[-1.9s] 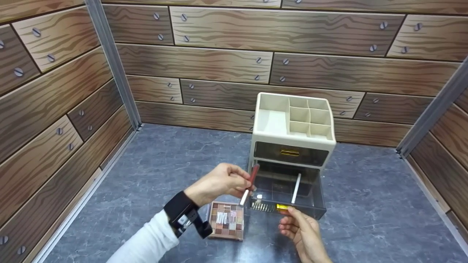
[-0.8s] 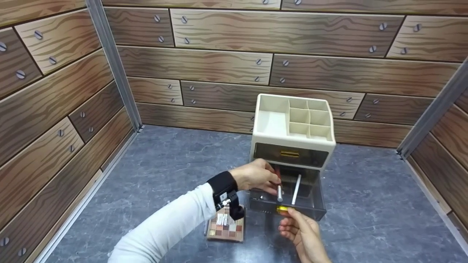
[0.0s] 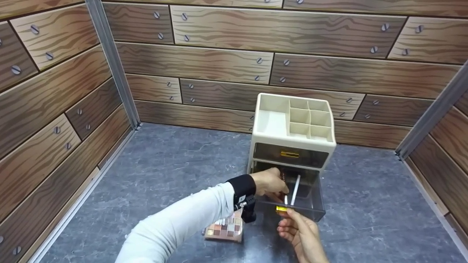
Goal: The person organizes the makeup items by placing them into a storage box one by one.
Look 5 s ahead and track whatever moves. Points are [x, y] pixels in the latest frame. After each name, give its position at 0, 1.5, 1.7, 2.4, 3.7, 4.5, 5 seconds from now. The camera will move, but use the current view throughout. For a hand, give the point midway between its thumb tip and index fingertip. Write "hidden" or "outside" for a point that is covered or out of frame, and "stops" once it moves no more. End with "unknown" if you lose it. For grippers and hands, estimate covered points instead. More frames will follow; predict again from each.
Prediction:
lavender makeup pen: [205, 223] [205, 223] [205, 223] [205, 223] [202, 215] [209, 190] [235, 187]
left hand: [292, 193] [272, 176] [263, 177] [220, 200] [211, 208] [219, 183] [246, 178]

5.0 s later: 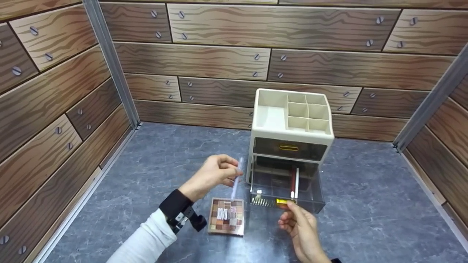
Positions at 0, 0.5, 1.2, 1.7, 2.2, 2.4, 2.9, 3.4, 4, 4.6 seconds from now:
lavender makeup pen: [237, 179] [253, 179] [273, 181] [280, 179] [282, 180] [287, 183] [283, 175] stops
left hand: [247, 172] [264, 171] [281, 175] [284, 176] [286, 177] [288, 178] [292, 173] [271, 126] [265, 110] [265, 114]

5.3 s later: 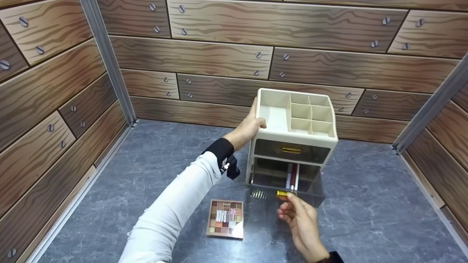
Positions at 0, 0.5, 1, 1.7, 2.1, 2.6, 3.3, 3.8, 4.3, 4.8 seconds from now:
smoky translucent drawer with gold handle: [286, 182] [286, 176] [286, 171] stops
smoky translucent drawer with gold handle: hidden hidden [276, 182] [276, 182] [276, 182] [279, 182] [279, 185] [279, 192] [279, 199] [280, 203]
right hand: [291, 196] [290, 184] [291, 175] [290, 170] [282, 188] [285, 182] [283, 190] [283, 199] [284, 208] [285, 216]

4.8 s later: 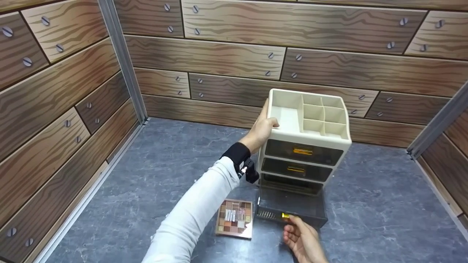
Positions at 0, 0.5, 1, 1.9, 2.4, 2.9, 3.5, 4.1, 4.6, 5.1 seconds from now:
square eyeshadow palette: [235, 218] [235, 218] [235, 218] [235, 218] [235, 218] [236, 221] [234, 213] [232, 202] [240, 196] [268, 197]
left hand: [278, 115] [278, 113] [279, 113] [259, 183] [257, 216] [248, 222] [242, 216] [242, 207] [251, 200] [278, 201]

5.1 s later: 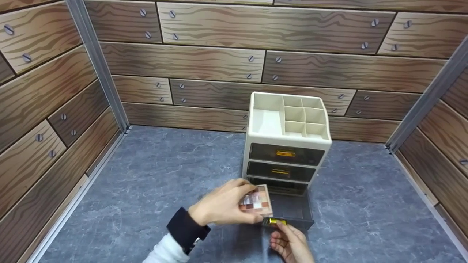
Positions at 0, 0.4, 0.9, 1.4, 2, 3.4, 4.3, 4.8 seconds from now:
square eyeshadow palette: [254, 201] [267, 198] [278, 200] [276, 200] [273, 200] [263, 196] stops
smoky translucent drawer with gold handle: [279, 208] [279, 208] [278, 208] [279, 207] [278, 207] [278, 207] [278, 206] [277, 199]
left hand: [265, 204] [278, 201] [285, 204] [282, 208] [280, 205] [262, 109] [259, 114] [260, 113]
right hand: [281, 223] [281, 223] [280, 223] [280, 223] [281, 223] [282, 223] [281, 222] [279, 209]

